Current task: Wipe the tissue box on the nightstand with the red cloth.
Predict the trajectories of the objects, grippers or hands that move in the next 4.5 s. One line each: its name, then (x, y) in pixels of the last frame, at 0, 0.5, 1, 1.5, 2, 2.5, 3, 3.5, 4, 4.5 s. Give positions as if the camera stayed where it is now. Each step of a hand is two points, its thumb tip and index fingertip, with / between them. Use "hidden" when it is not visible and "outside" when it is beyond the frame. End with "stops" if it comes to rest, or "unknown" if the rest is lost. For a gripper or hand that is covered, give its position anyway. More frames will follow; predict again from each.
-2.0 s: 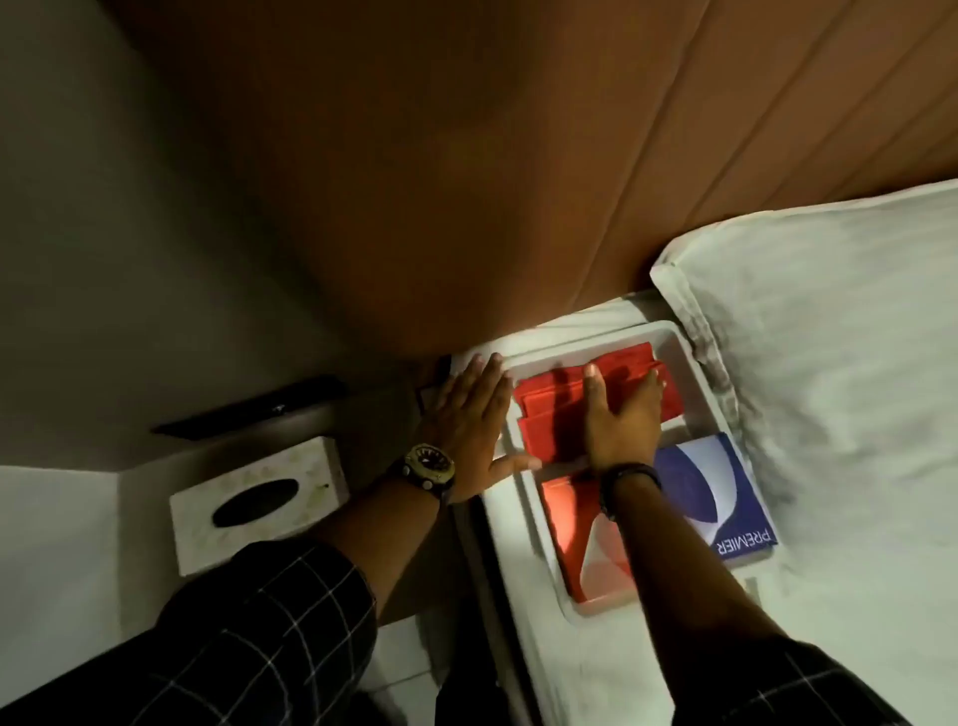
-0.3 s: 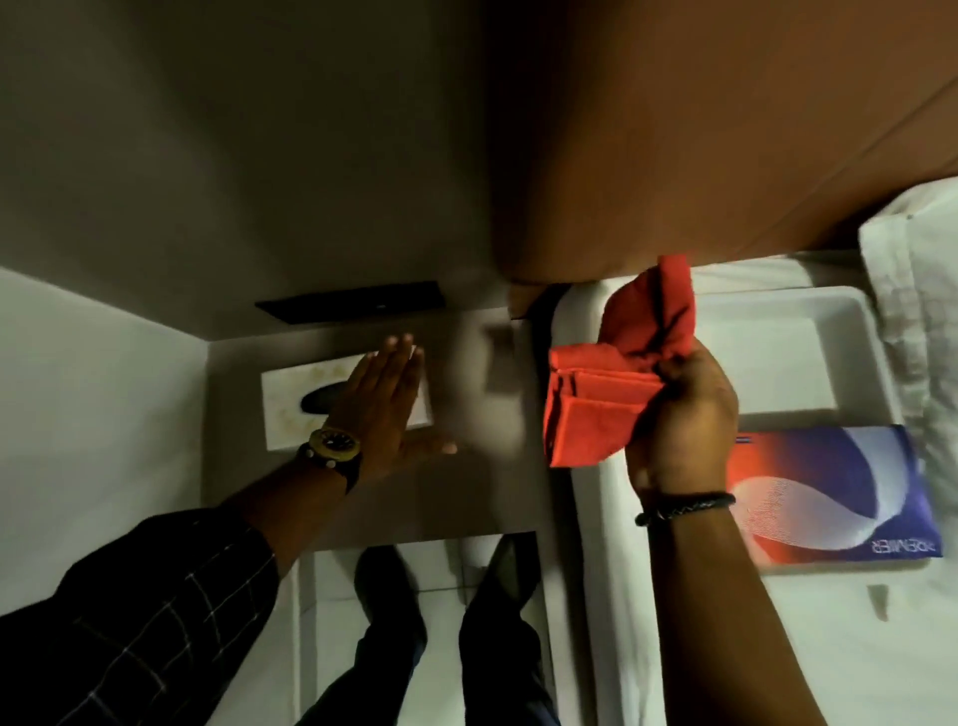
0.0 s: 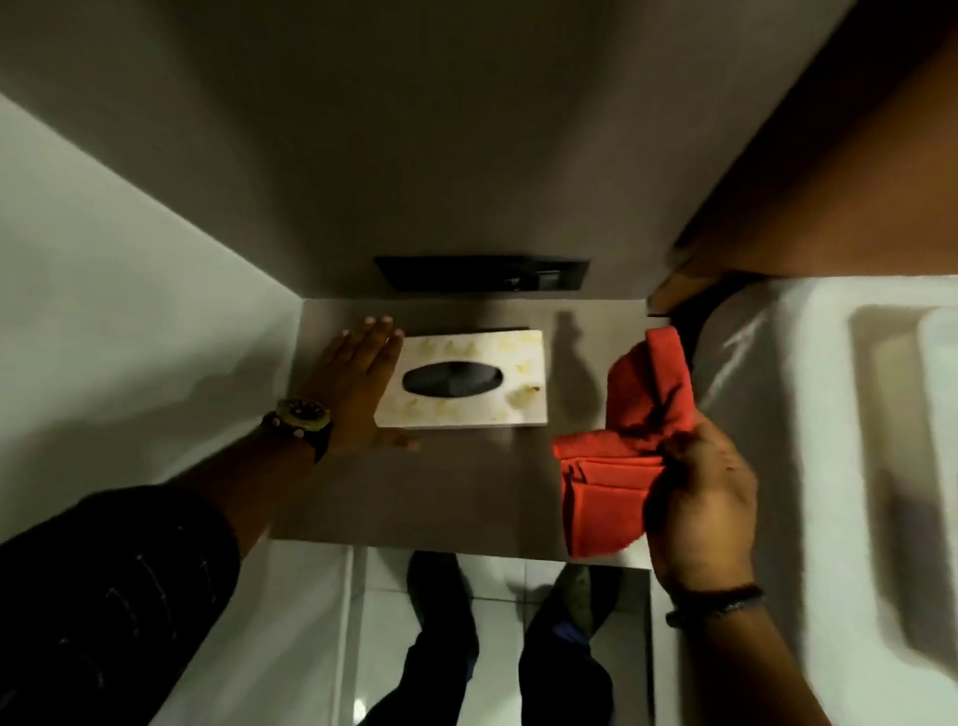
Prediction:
red cloth: (629, 442) (500, 379) (486, 374) (524, 392) (512, 401) (514, 391) (527, 397) (478, 392) (531, 390) (529, 402)
left hand: (426, 437)/(394, 327) (415, 426)/(411, 320) (417, 427)/(411, 320) (429, 439)/(428, 330) stops
right hand: (662, 440)/(650, 384) (479, 389)/(518, 352) (450, 376)/(474, 336) (496, 374)/(539, 341) (481, 401)/(508, 367) (494, 365)/(529, 335) (502, 397)/(530, 357) (444, 396)/(460, 355) (505, 373)/(541, 339) (498, 410)/(525, 369)

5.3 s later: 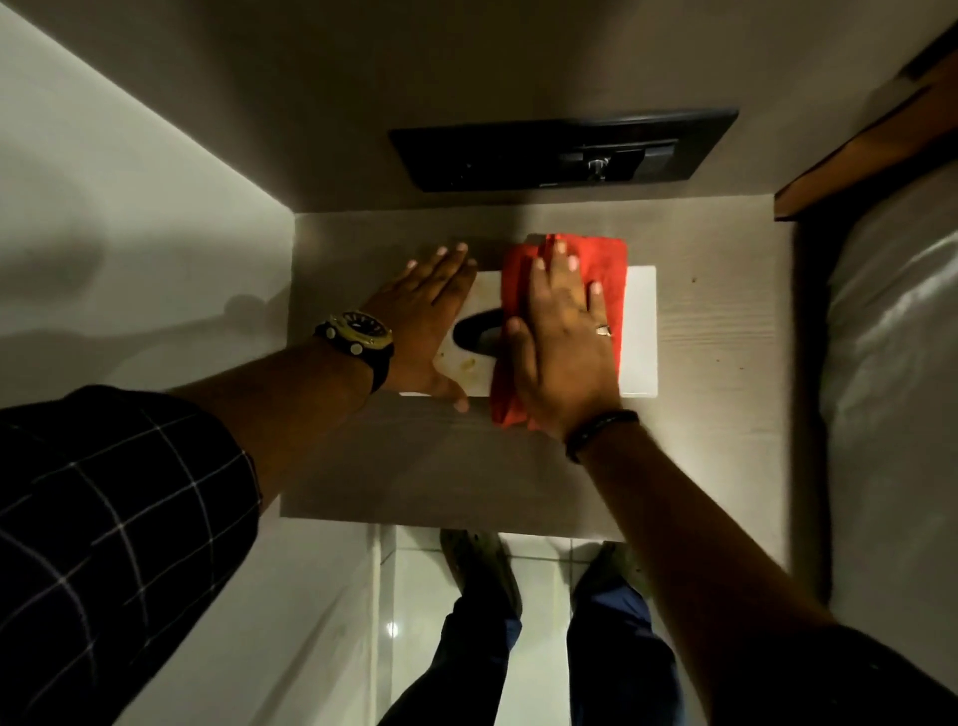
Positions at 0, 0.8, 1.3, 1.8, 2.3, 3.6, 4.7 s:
red cloth: (560, 326) (537, 330) (446, 328) (426, 322) (470, 330) (415, 340) (428, 321)
left hand: (473, 404)/(472, 254) (602, 386)/(561, 265) (481, 346)/(482, 275) (458, 322)/(421, 258) (503, 355)/(508, 283) (423, 324)/(390, 280) (461, 347)/(449, 283)
right hand: (517, 314)/(543, 257) (634, 280)/(668, 225) (638, 280)/(672, 232) (636, 279)/(671, 230) (597, 288)/(644, 229) (601, 283)/(650, 229) (612, 280)/(649, 229)

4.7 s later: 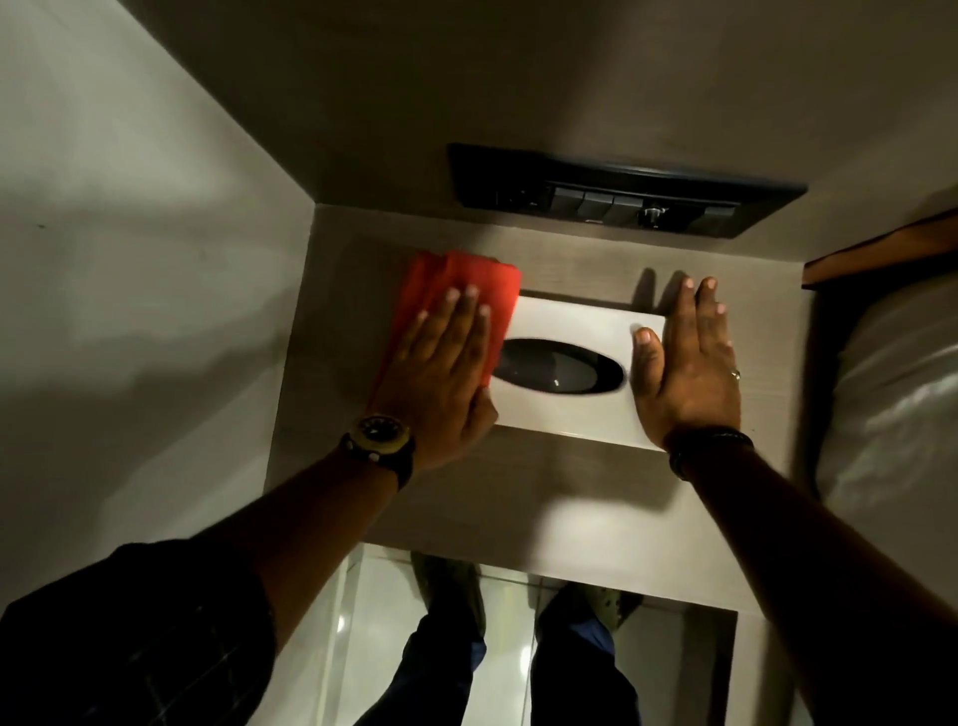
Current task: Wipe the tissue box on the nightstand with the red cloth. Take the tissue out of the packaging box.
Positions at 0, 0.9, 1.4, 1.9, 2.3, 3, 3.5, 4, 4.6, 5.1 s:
red cloth: (451, 341) (526, 365) (528, 345) (621, 368) (530, 376) (599, 357) (621, 363) (655, 371) outside outside
left hand: (483, 375)/(480, 306) (487, 408)/(430, 264) (469, 428)/(452, 274) (471, 434)/(452, 272) (465, 418)/(452, 273) (471, 426)/(453, 272) (469, 426)/(449, 269) (469, 424)/(451, 270) (673, 381)/(628, 237) outside
right hand: (647, 329)/(686, 281) (647, 329)/(697, 281) (474, 344)/(510, 285) (568, 376)/(602, 318) (475, 410)/(497, 358) (547, 341)/(586, 290) (564, 362)/(598, 301) (639, 369)/(674, 327) outside outside

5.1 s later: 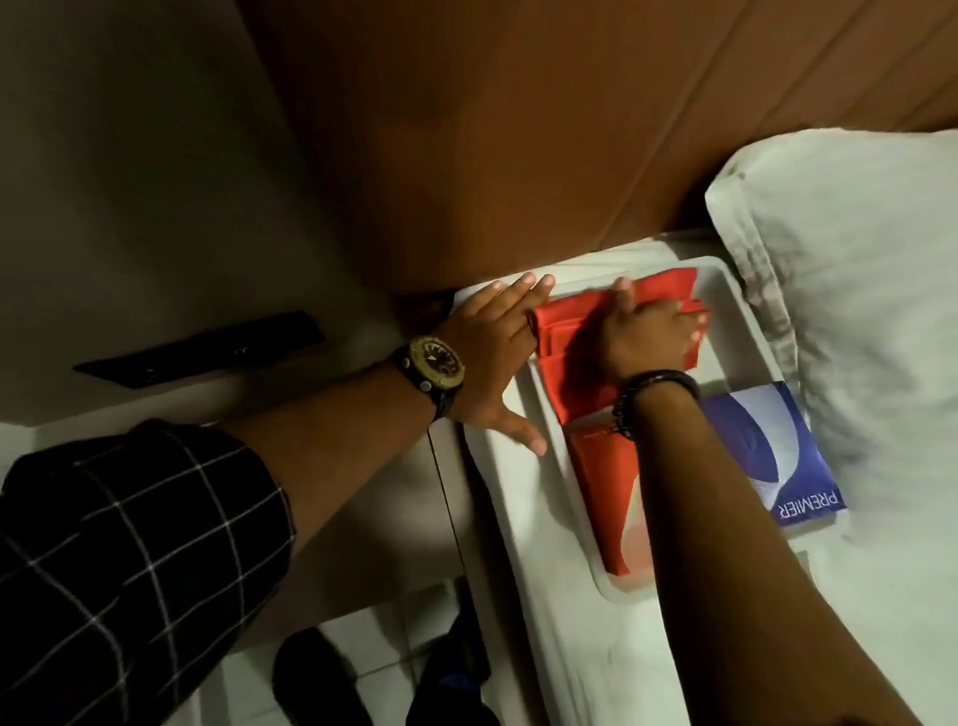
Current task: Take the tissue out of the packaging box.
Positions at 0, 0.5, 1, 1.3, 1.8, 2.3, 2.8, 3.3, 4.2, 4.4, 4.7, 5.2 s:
blue and orange Premier packaging box: (704, 476) (704, 476) (694, 477) (684, 470) (725, 462) outside outside outside outside outside outside outside
left hand: (549, 443)/(539, 317) (553, 440)/(544, 295) (656, 487)/(612, 350) (701, 558)/(657, 398) (728, 564)/(696, 388) outside/(767, 630) outside outside/(695, 696) outside outside outside outside
right hand: (639, 284)/(689, 303) (556, 349)/(630, 305) (789, 437)/(818, 439) (764, 444)/(803, 462) (867, 438)/(861, 463) outside (792, 673)/(828, 628) (766, 692)/(778, 648) outside outside outside outside

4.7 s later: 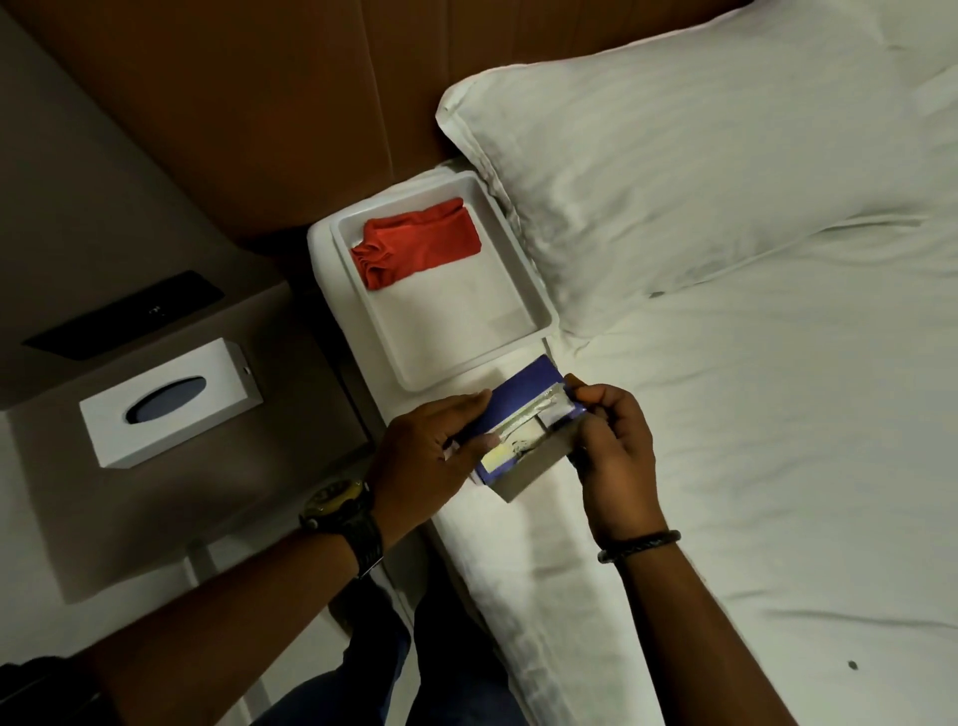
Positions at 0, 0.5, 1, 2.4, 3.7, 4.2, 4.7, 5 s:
blue and orange Premier packaging box: (518, 428) (523, 433) (524, 449) (525, 457) (519, 435) (509, 425) (499, 433) (501, 433)
stack of white tissues: hidden hidden (516, 443) (522, 445) (513, 436) (507, 427) (507, 406) (526, 347)
left hand: (493, 436)/(484, 390) (497, 435)/(480, 389) (449, 384)/(460, 375) (517, 504)/(477, 406) (527, 487)/(488, 394) (519, 475)/(480, 392) (513, 475)/(472, 397) (512, 470)/(472, 390)
right hand: (576, 425)/(570, 400) (565, 449)/(563, 394) (521, 440)/(564, 409) (592, 410)/(584, 407) (533, 442)/(506, 397) (522, 416)/(506, 403) (527, 410)/(496, 363) (567, 340)/(547, 301)

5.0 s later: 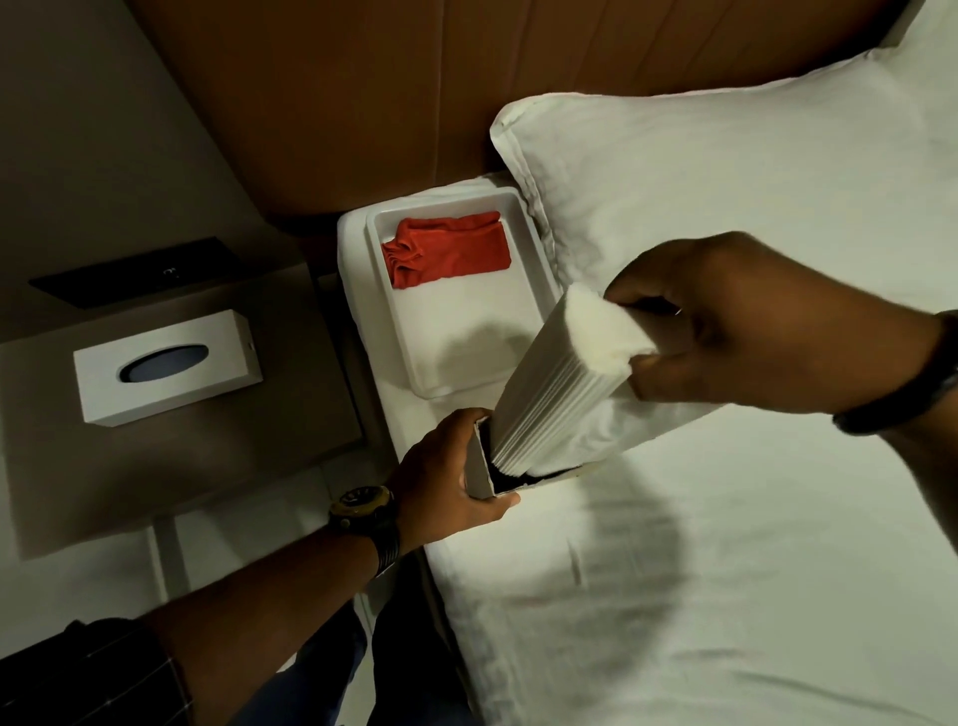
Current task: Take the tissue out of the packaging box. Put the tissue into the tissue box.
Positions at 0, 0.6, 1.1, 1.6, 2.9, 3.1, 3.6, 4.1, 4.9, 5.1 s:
white tissue box with oval slot: (165, 365) (165, 365) (165, 365) (165, 365) (162, 358) (162, 357) (172, 360) (168, 354) (167, 351) (160, 344)
blue and orange Premier packaging box: (527, 461) (552, 465) (528, 474) (430, 463) hidden hidden hidden hidden hidden hidden
stack of white tissues: (576, 382) (550, 265) (473, 309) (269, 299) (194, 384) (192, 384) (185, 386) (175, 378) (170, 372) (176, 378)
left hand: (520, 496)/(491, 408) (536, 491)/(505, 430) (481, 411)/(452, 411) (140, 326)/(246, 329) (94, 379)/(100, 388) (99, 375)/(104, 382) (108, 373)/(114, 378) (102, 372)/(106, 378) (105, 361)/(113, 369) (95, 346)/(100, 357)
right hand: (624, 383)/(601, 338) (645, 214)/(637, 199) (556, 269)/(553, 273) (360, 272)/(339, 270) (221, 348)/(218, 347) (224, 349)/(216, 349) (219, 353)/(212, 353) (203, 340)/(200, 341) (204, 341)/(195, 340) (213, 349)/(205, 349)

